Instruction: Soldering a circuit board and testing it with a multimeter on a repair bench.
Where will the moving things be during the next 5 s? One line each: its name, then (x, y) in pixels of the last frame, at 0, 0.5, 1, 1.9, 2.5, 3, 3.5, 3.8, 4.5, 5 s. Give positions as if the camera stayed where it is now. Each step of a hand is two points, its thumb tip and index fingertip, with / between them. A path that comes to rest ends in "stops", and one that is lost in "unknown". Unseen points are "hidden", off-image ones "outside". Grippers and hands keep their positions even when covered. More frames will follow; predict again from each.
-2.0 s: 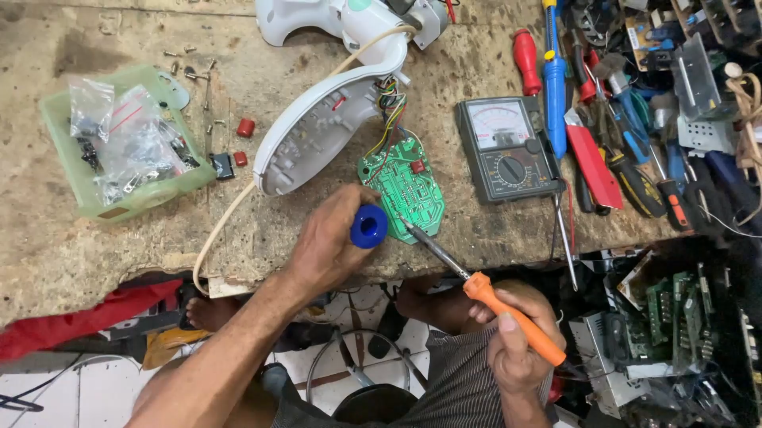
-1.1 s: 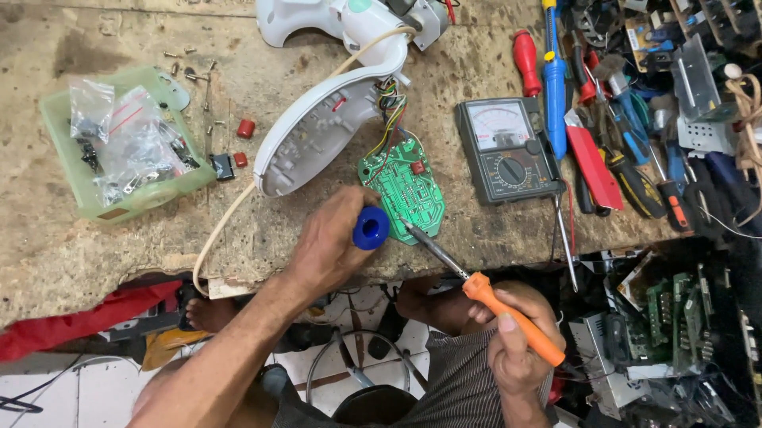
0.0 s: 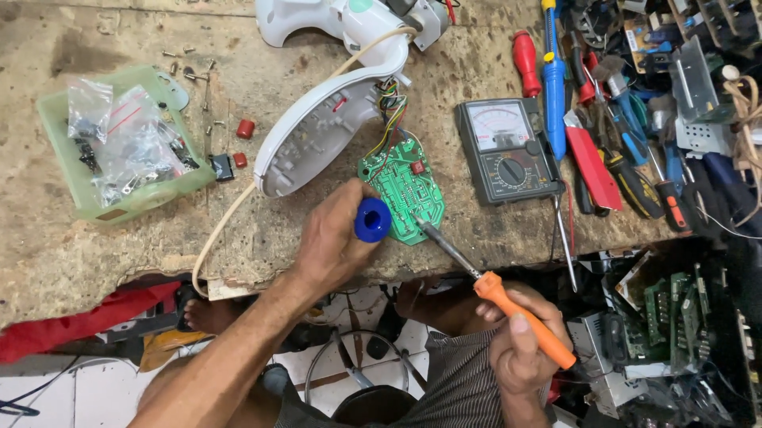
orange-handled soldering iron: (497, 292) (488, 291) (489, 291) (487, 290) (487, 290) (487, 290) (489, 288) (503, 285) (471, 295) (504, 304)
blue solder wire spool: (373, 220) (378, 223) (381, 224) (377, 220) (382, 222) (377, 219) (386, 224) (380, 217) (409, 315) (349, 253)
left hand: (383, 215)/(369, 215) (386, 218)/(376, 215) (388, 225)/(378, 213) (388, 217)/(377, 212) (392, 222)/(379, 215) (387, 216)/(376, 212) (391, 223)/(383, 215) (390, 215)/(378, 208) (444, 331)/(432, 293) (374, 262)/(356, 233)
right hand: (518, 316)/(514, 297) (507, 314)/(503, 293) (508, 313)/(502, 294) (508, 313)/(502, 293) (509, 313)/(502, 294) (508, 313)/(502, 294) (513, 310)/(504, 289) (532, 316)/(522, 291) (457, 338)/(481, 327) (516, 346)/(515, 329)

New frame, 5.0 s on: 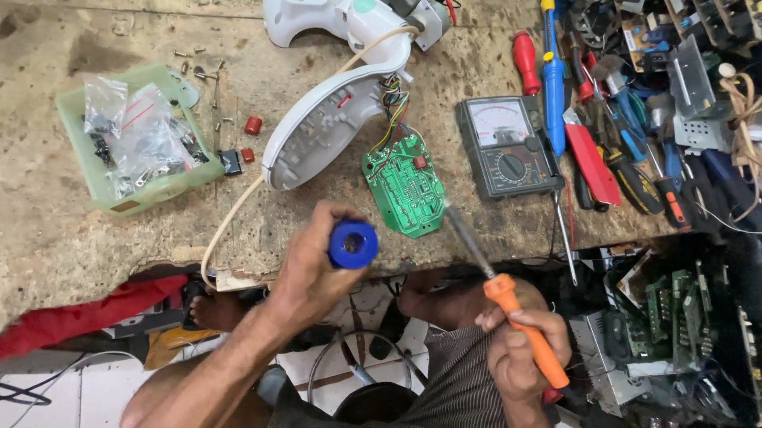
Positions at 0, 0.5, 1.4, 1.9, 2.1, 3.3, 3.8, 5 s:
orange-handled soldering iron: (504, 294) (475, 300) (469, 295) (469, 297) (468, 295) (477, 289) (500, 283) (487, 277)
blue solder wire spool: (352, 244) (371, 231) (374, 228) stops
left hand: (376, 252)/(359, 224) (385, 236)/(377, 218) (391, 236)/(381, 213) (391, 235)/(382, 212) (391, 236)/(381, 212) (387, 229)/(380, 210) stops
right hand: (515, 334)/(515, 318) (486, 325)/(484, 314) (480, 319)/(479, 308) (478, 321)/(476, 308) (477, 321)/(476, 308) (490, 314)/(487, 302) (518, 308)/(514, 294) (504, 299)/(498, 287)

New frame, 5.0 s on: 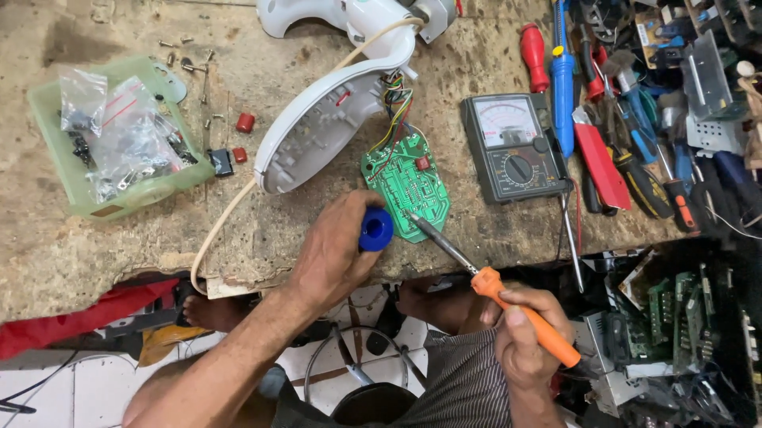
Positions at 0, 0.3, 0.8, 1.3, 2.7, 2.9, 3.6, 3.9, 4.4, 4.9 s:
orange-handled soldering iron: (493, 287) (486, 284) (485, 285) (495, 287) (518, 297) (519, 302) (748, 279) outside outside hidden
blue solder wire spool: (375, 228) (377, 229) (379, 229) (371, 220) (376, 228) (376, 229) (392, 207) (502, 71) (486, 75) (475, 78)
red utility knife: (601, 160) (601, 160) (601, 160) (601, 160) (601, 160) (601, 160) (601, 160) (601, 160) (601, 160) (592, 143)
left hand: (393, 235)/(382, 213) (391, 238)/(382, 213) (393, 237)/(384, 211) (381, 224)/(374, 205) (391, 233)/(382, 215) (393, 236)/(382, 216) (424, 222)/(414, 182) (514, 87)/(502, 61) (524, 62)/(542, 7) (382, 186)/(354, 139)
right hand: (511, 310)/(505, 297) (505, 306)/(496, 295) (504, 307)/(498, 296) (520, 320)/(512, 306) (540, 317)/(529, 309) (534, 316)/(524, 307) (723, 302)/(722, 285) outside outside (569, 145)/(588, 119)

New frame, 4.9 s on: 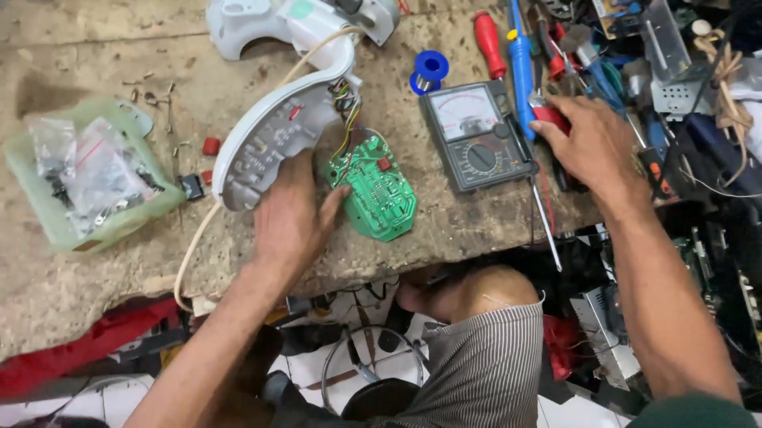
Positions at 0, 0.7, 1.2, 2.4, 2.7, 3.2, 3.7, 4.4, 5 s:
red utility knife: (554, 121) (421, 217) (423, 217) (394, 206) (391, 210) (392, 209) (390, 204) (391, 204) (394, 210)
left hand: (346, 190)/(312, 148) (348, 185)/(345, 145) (352, 183)/(348, 142) stops
right hand: (532, 126)/(549, 97) (427, 227)/(404, 211) (413, 218)/(393, 210) (403, 205)/(379, 200) (397, 208)/(379, 207) (401, 204)/(385, 207) (401, 197)/(382, 199) (400, 196)/(384, 197) (398, 209)/(383, 205)

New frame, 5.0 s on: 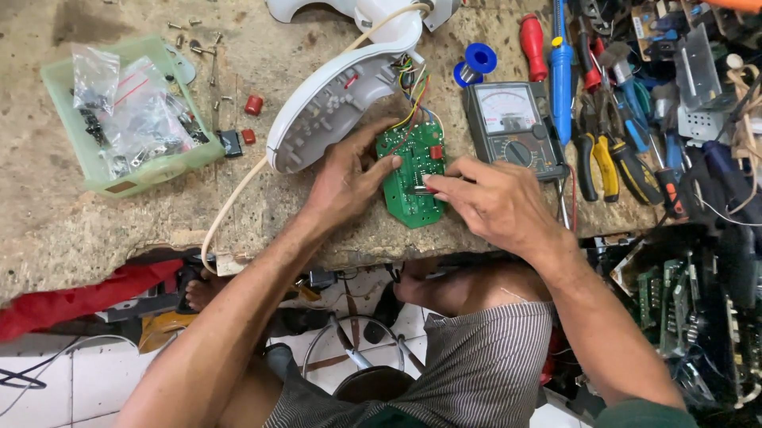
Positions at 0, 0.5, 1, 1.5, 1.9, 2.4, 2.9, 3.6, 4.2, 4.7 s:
red utility knife: (438, 193) (437, 194) (446, 196) (443, 202) (445, 209) (438, 219) (433, 232) (426, 225) (422, 234) (435, 231)
right hand: (440, 192)/(425, 186) (438, 189)/(424, 188) (448, 205)/(436, 189) (447, 206)/(434, 193) (448, 215)/(435, 200) (447, 240)/(428, 212) (423, 260)/(427, 220) (417, 253)/(421, 214) (415, 262)/(416, 224) (428, 255)/(429, 221)

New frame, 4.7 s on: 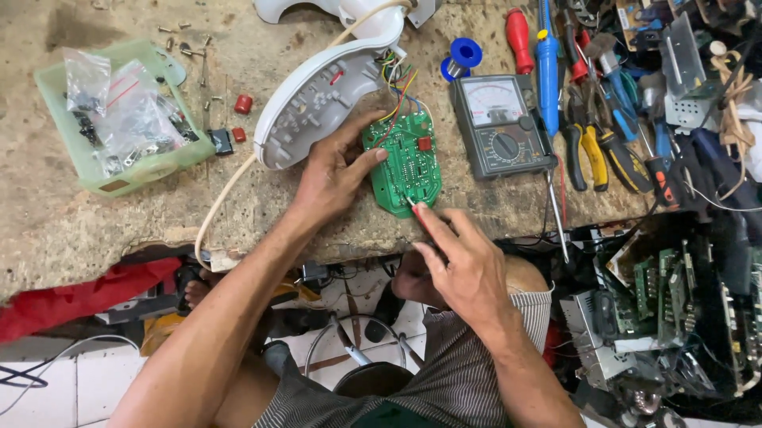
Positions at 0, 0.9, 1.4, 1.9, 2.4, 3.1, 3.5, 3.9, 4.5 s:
red utility knife: (424, 222) (423, 209) (423, 201) (423, 200) (419, 204) (426, 199) (422, 201) (587, 126) (609, 132)
left hand: (384, 151)/(381, 108) (381, 151)/(382, 107) (381, 150)/(383, 109) (381, 150)/(381, 108) (382, 148)/(384, 107) (384, 149)/(385, 107) (381, 150)/(380, 107) (381, 151)/(373, 104) (378, 188)/(360, 162)
right hand: (418, 246)/(418, 213) (431, 233)/(417, 206) (433, 222)/(419, 199) (435, 221)/(419, 199) (435, 220)/(417, 201) (442, 208)/(423, 197) (436, 213)/(419, 199) (576, 134)/(594, 105) (513, 270)/(542, 243)

